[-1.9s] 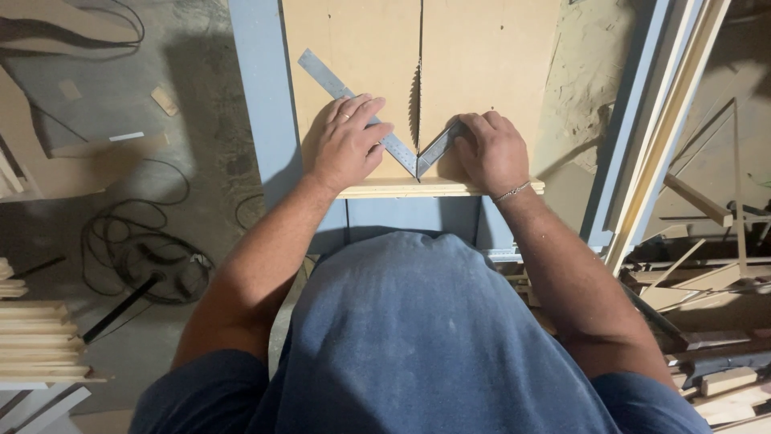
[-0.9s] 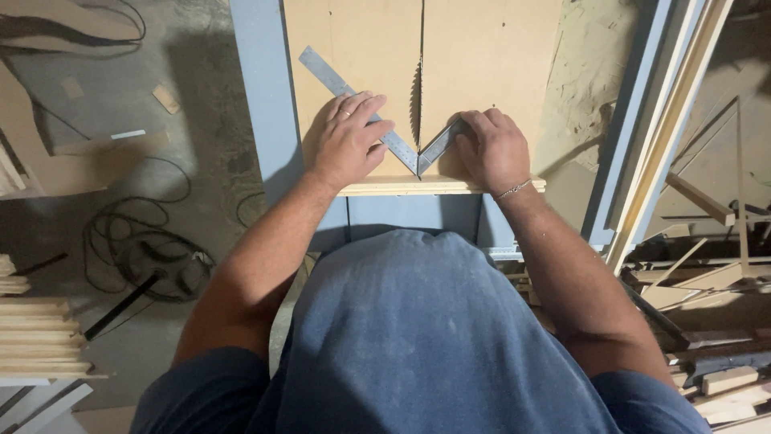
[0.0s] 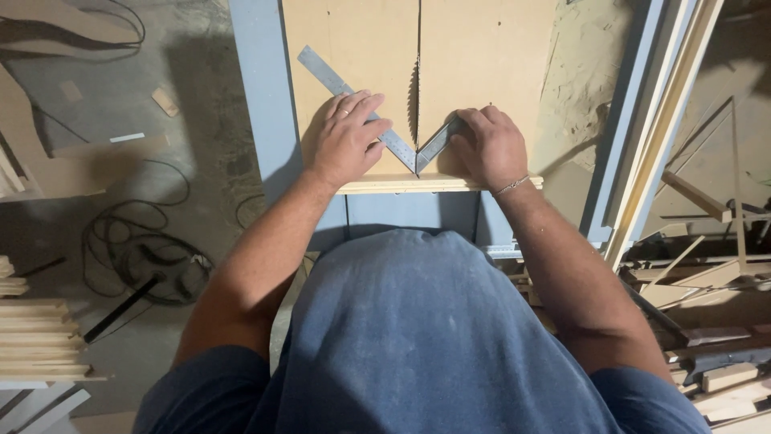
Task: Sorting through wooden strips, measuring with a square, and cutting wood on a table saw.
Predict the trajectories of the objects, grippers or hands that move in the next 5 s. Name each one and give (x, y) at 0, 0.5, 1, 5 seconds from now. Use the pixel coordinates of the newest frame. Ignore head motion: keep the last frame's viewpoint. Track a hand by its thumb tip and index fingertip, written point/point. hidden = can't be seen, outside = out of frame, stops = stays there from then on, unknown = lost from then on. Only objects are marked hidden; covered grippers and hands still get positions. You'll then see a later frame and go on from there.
left hand: (380, 144)/(386, 126) (380, 145)/(385, 126) (380, 145)/(385, 126) outside

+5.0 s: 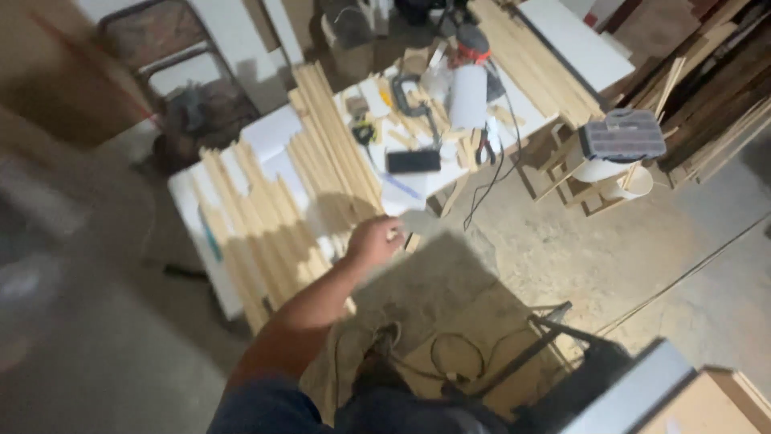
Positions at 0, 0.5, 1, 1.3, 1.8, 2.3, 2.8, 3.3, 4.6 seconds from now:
wooden crosscut sled: (717, 410) (717, 410) (717, 410) (717, 410) (717, 410) (717, 410) (717, 410) (717, 410) outside
white rectangular block: (375, 98) (366, 74) (373, 64) (389, 58) (629, 372) outside outside outside outside
left hand: (404, 236)/(399, 225) (381, 97)/(367, 84) (381, 80)/(353, 63) (386, 71)/(372, 50) (591, 342)/(587, 300) outside outside outside outside

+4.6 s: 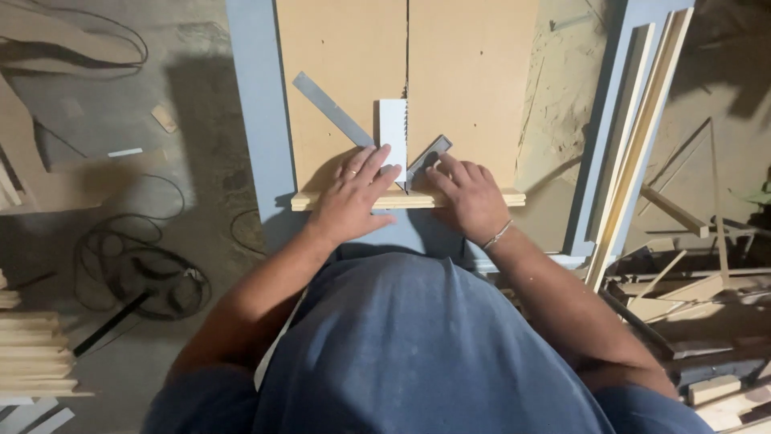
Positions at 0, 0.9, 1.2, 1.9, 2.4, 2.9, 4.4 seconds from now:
left hand: (393, 220)/(399, 171) (386, 205)/(393, 177) stops
right hand: (438, 216)/(428, 173) (440, 207)/(427, 176) (439, 206)/(426, 175) (437, 204)/(427, 175) (429, 178)/(440, 150) stops

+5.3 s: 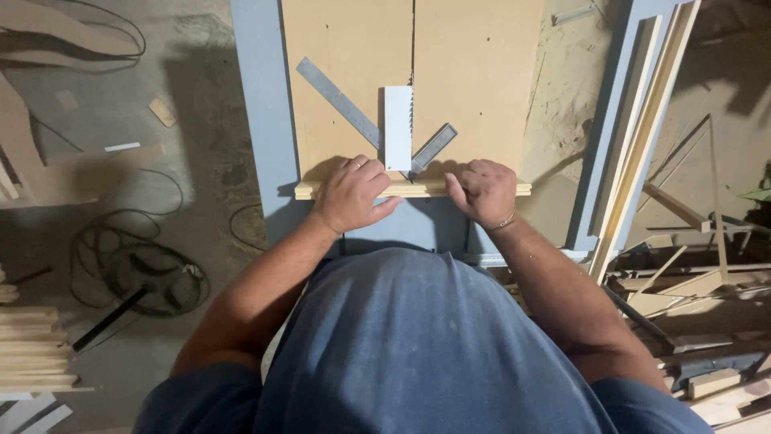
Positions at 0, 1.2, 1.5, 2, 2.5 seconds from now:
left hand: (399, 198)/(379, 189) (397, 195)/(386, 181) (406, 200)/(404, 165) stops
right hand: (447, 178)/(469, 195) (437, 176)/(451, 173) (422, 191)/(432, 156) stops

